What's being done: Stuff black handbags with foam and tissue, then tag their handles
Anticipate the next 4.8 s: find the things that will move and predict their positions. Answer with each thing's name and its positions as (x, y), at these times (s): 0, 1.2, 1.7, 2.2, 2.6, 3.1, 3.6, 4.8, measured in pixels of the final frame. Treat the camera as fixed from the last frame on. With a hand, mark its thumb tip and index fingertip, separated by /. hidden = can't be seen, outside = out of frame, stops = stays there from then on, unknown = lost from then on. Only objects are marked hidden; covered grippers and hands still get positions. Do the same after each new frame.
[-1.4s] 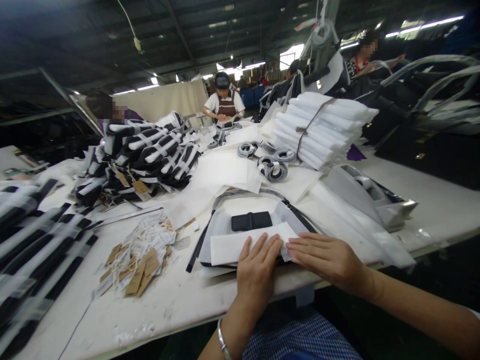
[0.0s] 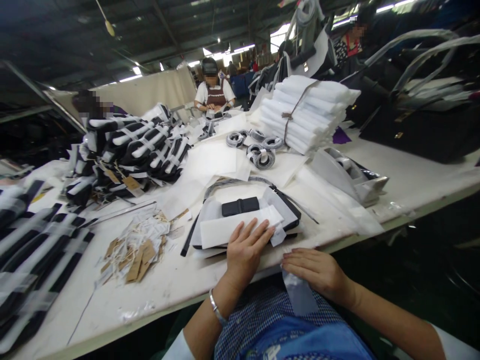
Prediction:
left hand: (261, 238)/(274, 229) (269, 232)/(275, 229) (269, 235)/(274, 230) (269, 234)/(274, 231) (270, 235)/(274, 232) (265, 233)/(271, 233) (267, 230)/(272, 231) (260, 235)/(273, 229)
right hand: (298, 271)/(283, 268) (282, 229)/(276, 229) (305, 263)/(287, 260) (305, 279)/(285, 275) (297, 250)/(280, 251) (268, 212)/(270, 214) (263, 209)/(259, 196) (351, 162)/(355, 169)

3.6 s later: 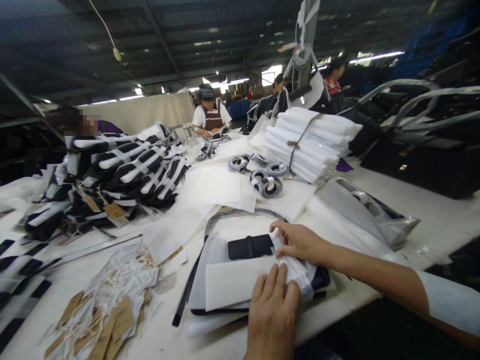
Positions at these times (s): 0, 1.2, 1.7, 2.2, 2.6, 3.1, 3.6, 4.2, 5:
left hand: (291, 290)/(295, 290) (278, 294)/(296, 286) (277, 296)/(296, 285) (278, 295)/(295, 283) (280, 295)/(296, 283) (282, 295)/(295, 283) (289, 294)/(296, 287) stops
right hand: (277, 252)/(271, 234) (372, 199)/(378, 207) (428, 190)/(424, 199) (439, 246)/(431, 251) (436, 245)/(435, 249) (440, 278)/(415, 271) (300, 269)/(307, 261) (287, 262)/(284, 254) (279, 254)/(275, 236)

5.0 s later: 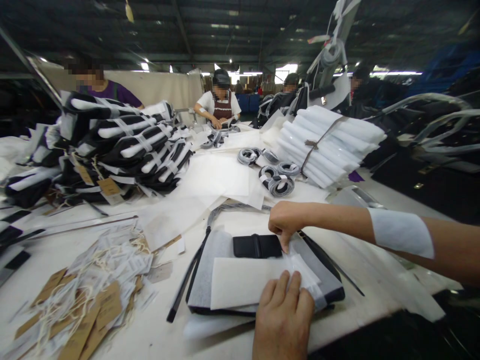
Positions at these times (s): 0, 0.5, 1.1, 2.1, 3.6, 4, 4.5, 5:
black handbag with white foam padding: (260, 266) (260, 266) (260, 266) (260, 266) (263, 265) (262, 266) (258, 266) (268, 279)
white tissue strip: (304, 274) (304, 273) (309, 280) (306, 280) (306, 273) (309, 270) (303, 261) (312, 273)
left hand: (309, 303)/(308, 298) (311, 301)/(309, 299) (315, 315)/(311, 302) (298, 305)/(311, 304) (223, 303)/(241, 284) (229, 319)/(246, 295) (234, 334)/(246, 306) (247, 346)/(263, 323)
right hand: (287, 257)/(284, 238) (277, 234)/(278, 230) (295, 271)/(270, 241) (288, 260)/(270, 240) (324, 333)/(300, 314) (309, 357)/(294, 338) outside/(294, 355) (289, 341)/(281, 345)

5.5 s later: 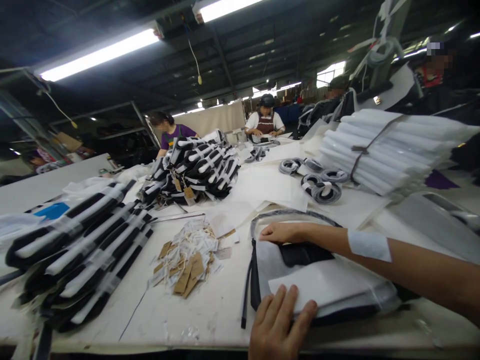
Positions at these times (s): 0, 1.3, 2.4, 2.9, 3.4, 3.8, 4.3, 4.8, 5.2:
black handbag with white foam padding: (315, 272) (315, 269) (301, 244) (301, 245) (312, 251) (346, 280) stops
white tissue strip: (371, 283) (374, 274) (339, 223) (341, 229) (361, 247) (412, 303) (414, 305) (420, 310) (420, 310)
white tissue strip: hidden hidden (386, 266) (319, 285) (336, 315) (355, 349) (302, 230) (285, 216) (290, 225)
left hand: (300, 316)/(314, 304) (289, 309)/(315, 299) (282, 287)/(279, 262) (283, 288)/(281, 263) (294, 298)/(299, 277) (312, 321)/(330, 313) (311, 323)/(332, 315) (322, 328)/(340, 318) (318, 325)/(338, 314)

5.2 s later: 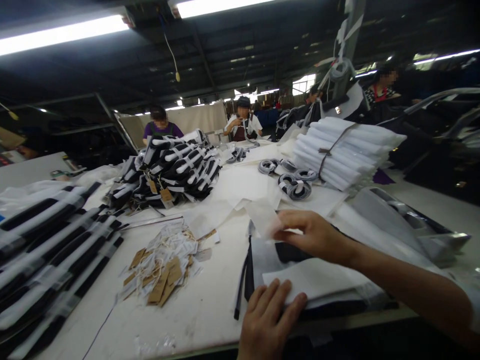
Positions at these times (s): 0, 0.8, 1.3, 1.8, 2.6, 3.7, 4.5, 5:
black handbag with white foam padding: (309, 266) (309, 266) (309, 266) (303, 255) (310, 256) (300, 256) (299, 257) (292, 256)
white tissue strip: (363, 282) hidden hidden (335, 249) (351, 257) (344, 259) (343, 258) (339, 253)
white tissue strip: (264, 220) (305, 311) (303, 299) (306, 298) (301, 301) (289, 275) stops
left hand: (289, 309)/(305, 297) (288, 311)/(297, 292) (287, 310)/(296, 292) (286, 301)/(290, 280) (285, 301)/(287, 279) (292, 306)/(287, 282) (283, 300)/(289, 283) (283, 297)/(288, 281)
right hand: (273, 238)/(272, 239) (310, 289)/(296, 278) (267, 245)/(273, 254) (331, 281)/(317, 273) (327, 320)/(324, 334) (270, 241)/(275, 246) (265, 246)/(273, 248) (259, 251)/(258, 250)

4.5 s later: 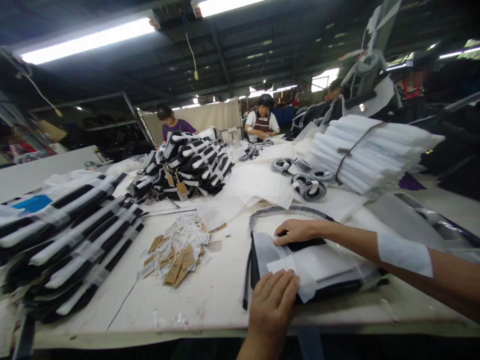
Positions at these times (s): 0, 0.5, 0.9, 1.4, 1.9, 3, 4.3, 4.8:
black handbag with white foam padding: (311, 256) (303, 254) (302, 251) (307, 250) (306, 250) (306, 253) stops
white tissue strip: (359, 261) (353, 256) (349, 252) (345, 248) (343, 247) (344, 250) (346, 253) (345, 254)
white tissue strip: (299, 274) (299, 274) (300, 270) (284, 265) (287, 271) (304, 323) (309, 334) (321, 329)
left hand: (292, 295)/(299, 280) (291, 293)/(297, 278) (296, 295)/(293, 276) (294, 294)/(287, 277) (294, 295)/(288, 271) (297, 299)/(291, 273) (289, 301)/(300, 285) (290, 303)/(303, 292)
right hand: (275, 243)/(283, 246) (268, 248)/(267, 247) (306, 254)/(294, 247) (321, 331)/(301, 322) (328, 339)/(305, 337) outside outside (332, 311)/(309, 310)

